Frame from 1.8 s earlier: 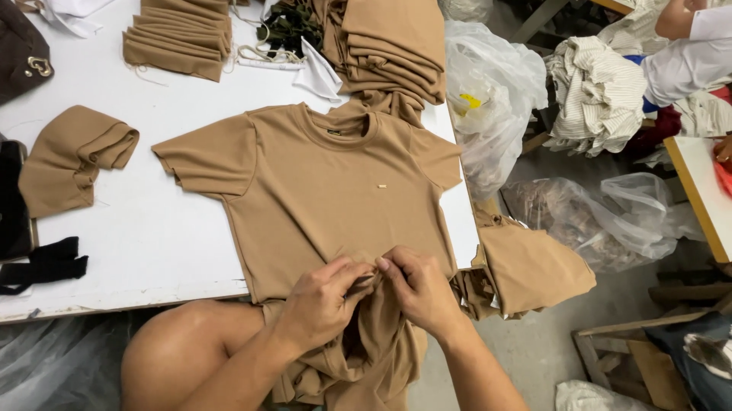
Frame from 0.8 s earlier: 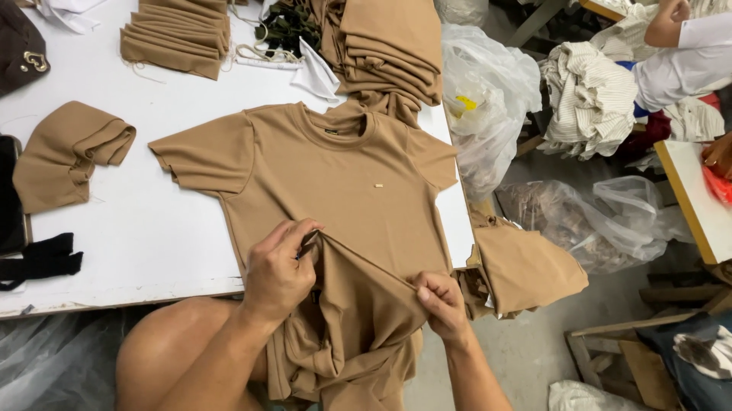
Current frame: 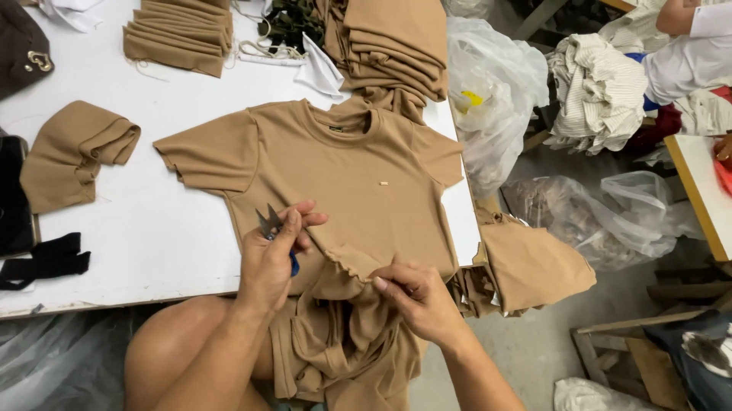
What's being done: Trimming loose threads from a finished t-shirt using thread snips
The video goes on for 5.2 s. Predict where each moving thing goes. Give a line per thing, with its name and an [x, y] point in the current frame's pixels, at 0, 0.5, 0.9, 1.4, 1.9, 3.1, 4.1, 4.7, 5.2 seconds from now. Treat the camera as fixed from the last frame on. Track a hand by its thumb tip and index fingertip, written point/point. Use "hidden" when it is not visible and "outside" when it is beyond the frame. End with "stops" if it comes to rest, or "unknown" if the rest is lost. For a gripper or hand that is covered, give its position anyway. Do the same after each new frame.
blue-handled thread snips: [278, 237] [277, 240] [232, 223] [353, 270] [282, 232] [340, 269] [324, 266] [343, 276] [266, 237]
crumpled tan t-shirt: [349, 329] [348, 331] [360, 328] [358, 339] [357, 318] [353, 329] [354, 322] [360, 326] [356, 315]
left hand: [292, 212]/[309, 204] [288, 210]/[301, 214] [247, 196]/[255, 199] [364, 272]/[370, 257] [311, 221]/[311, 228] [361, 259]/[369, 260] [350, 251]/[352, 267] [366, 273]/[370, 275] [286, 216]/[303, 225]
right hand: [376, 281]/[371, 285] [363, 279]/[357, 279] [398, 279]/[398, 286] [377, 267]/[366, 268] [412, 277]/[410, 293] [389, 254]/[401, 245] [404, 264]/[397, 255] [406, 297]/[417, 255] [392, 291]/[381, 271]

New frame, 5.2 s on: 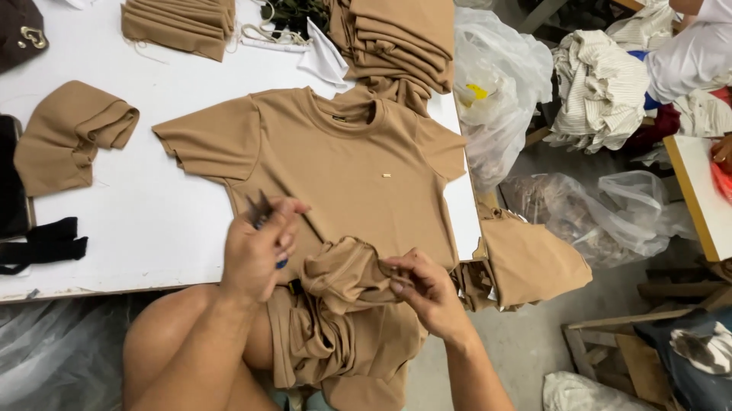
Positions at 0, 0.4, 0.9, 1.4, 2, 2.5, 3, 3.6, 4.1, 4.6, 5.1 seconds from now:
blue-handled thread snips: [268, 228] [246, 219] [283, 217] [356, 264] [311, 224] [295, 226] [292, 223] [129, 197] [238, 217] [278, 204] [274, 204]
crumpled tan t-shirt: [357, 308] [359, 305] [350, 308] [352, 326] [364, 311] [355, 309] [354, 310] [382, 296] [358, 286] [345, 295] [342, 293]
left hand: [288, 207]/[305, 216] [257, 180]/[277, 186] [301, 189]/[322, 196] [357, 264]/[360, 260] [323, 224]/[334, 210] [296, 194]/[311, 198] [293, 195]/[304, 198] [107, 161]/[118, 155] [246, 202]/[268, 189] [293, 210]/[292, 220] [283, 205]/[274, 223]
right hand: [394, 285]/[383, 264] [421, 273]/[398, 237] [355, 275]/[353, 247] [378, 282]/[377, 278] [398, 263]/[382, 252] [376, 248]/[373, 242] [378, 262]/[382, 266] [471, 226]/[464, 233] [330, 316]/[328, 293] [372, 263]/[381, 245] [329, 343]/[321, 319]

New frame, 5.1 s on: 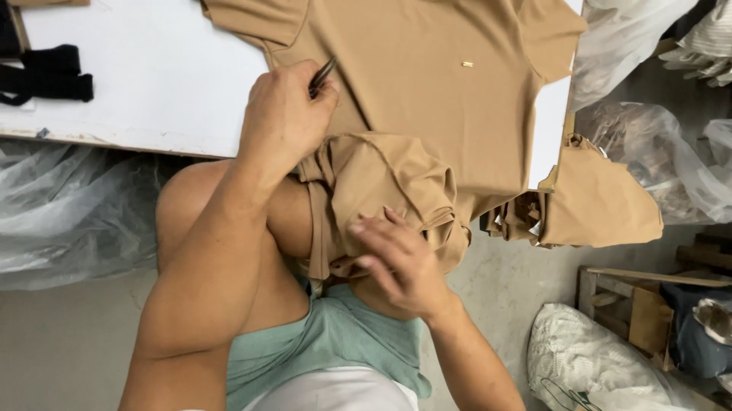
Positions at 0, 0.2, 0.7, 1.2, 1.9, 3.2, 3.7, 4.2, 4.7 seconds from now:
blue-handled thread snips: [320, 79] [333, 91] [385, 134] [383, 121] [299, 59] outside [369, 104] [451, 115] outside
crumpled tan t-shirt: [387, 205] [383, 211] [379, 223] [384, 218] [395, 223] [401, 215] [404, 210] [428, 323] [428, 323]
left hand: [331, 81]/[317, 105] [352, 95]/[335, 123] [387, 144]/[367, 144] [401, 120]/[389, 121] [332, 51]/[336, 71] outside/[180, 13] [390, 120]/[379, 120] [493, 216]/[503, 169] [723, 135]/outside
right hand: [362, 256]/[357, 230] [419, 196]/[419, 184] [378, 177]/[399, 171] [404, 165]/[403, 157] [417, 178]/[421, 184] [453, 163]/[454, 163] [549, 135]/[541, 137] outside [538, 240]/[582, 193]

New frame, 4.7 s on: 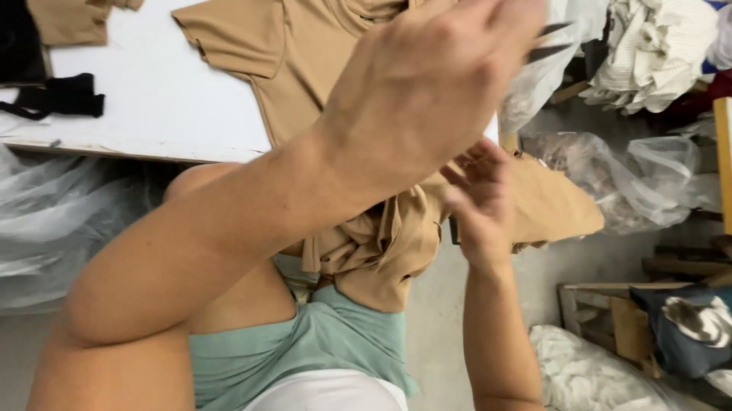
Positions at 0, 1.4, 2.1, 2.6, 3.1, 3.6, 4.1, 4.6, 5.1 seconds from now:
blue-handled thread snips: [538, 43] hidden hidden hidden [504, 122] [409, 182] [437, 99] [392, 109] [357, 117]
crumpled tan t-shirt: [383, 240] [383, 240] [383, 240] [383, 240] [383, 240] [390, 245] [419, 242] [419, 242] [389, 207]
wad of tan thread: hidden hidden hidden hidden hidden hidden [602, 135] [527, 176] [596, 215]
left hand: [514, 33]/[525, 16] [396, 71]/[392, 95] [406, 77]/[390, 97] [421, 78]/[405, 101] [461, 129]/[484, 104] [423, 199]/[403, 213] [459, 148]/[481, 96] [526, 128]/[550, 120] [382, 139]/[367, 141]
right hand: [467, 177]/[491, 137] [603, 23]/[583, 48] [593, 37]/[574, 62] [440, 141]/[436, 154] [489, 120]/[459, 106] [659, 110]/[654, 153] [615, 129]/[595, 138] [533, 177]/[531, 203] [505, 233]/[498, 231]

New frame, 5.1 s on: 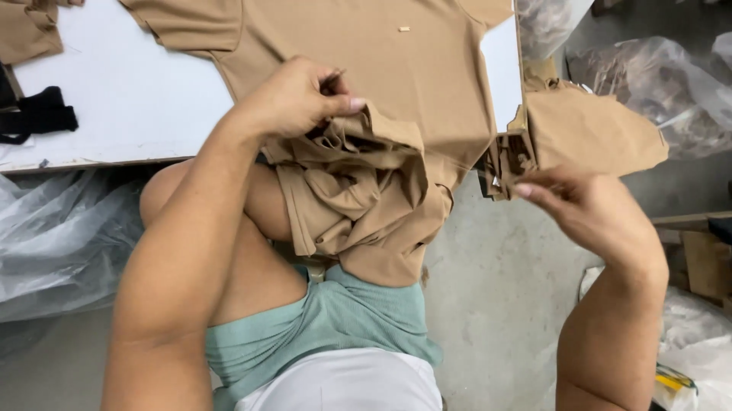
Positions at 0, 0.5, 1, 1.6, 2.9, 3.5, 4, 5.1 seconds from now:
blue-handled thread snips: [331, 82] [312, 74] [368, 128] [360, 133] hidden [368, 115] [369, 112] [317, 60]
crumpled tan t-shirt: [366, 188] [361, 159] [352, 155] [368, 167] [366, 158] [389, 168] [389, 168] [395, 181]
wad of tan thread: [640, 158] [702, 173] hidden hidden [531, 254] [505, 264] hidden hidden
left hand: [365, 102]/[346, 108] [331, 86]/[324, 103] [387, 146]/[383, 132] [364, 152]/[361, 143] [402, 149]/[410, 143] [385, 127]/[373, 90] [361, 121]/[386, 92] [335, 71]/[321, 62]
right hand: [524, 189]/[519, 187] [723, 191]/[719, 173] [705, 155]/[707, 173] [717, 180]/[697, 204] [539, 253]/[529, 264] [511, 264]/[513, 267] [517, 243]/[524, 242] [480, 164]/[465, 143]

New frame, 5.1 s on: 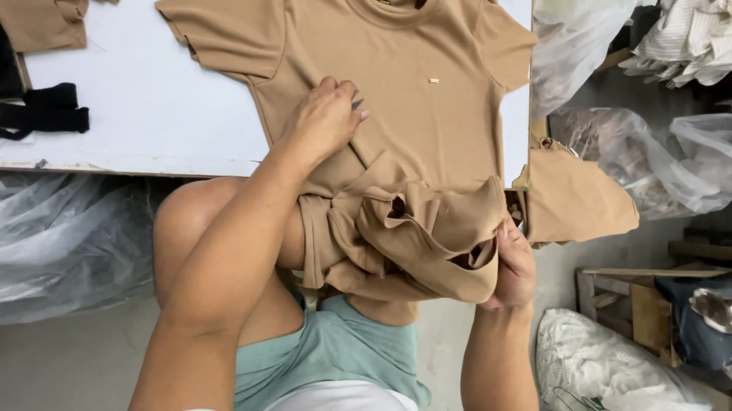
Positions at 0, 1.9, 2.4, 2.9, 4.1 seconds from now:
blue-handled thread snips: [355, 105] [318, 108] stops
crumpled tan t-shirt: [417, 234] [400, 300] [406, 287] [412, 272] [423, 317]
tan fabric piece: hidden hidden [120, 276] outside [128, 74]
left hand: [365, 114]/[351, 102] outside [160, 199]/[145, 187] outside [383, 399]/[419, 325]

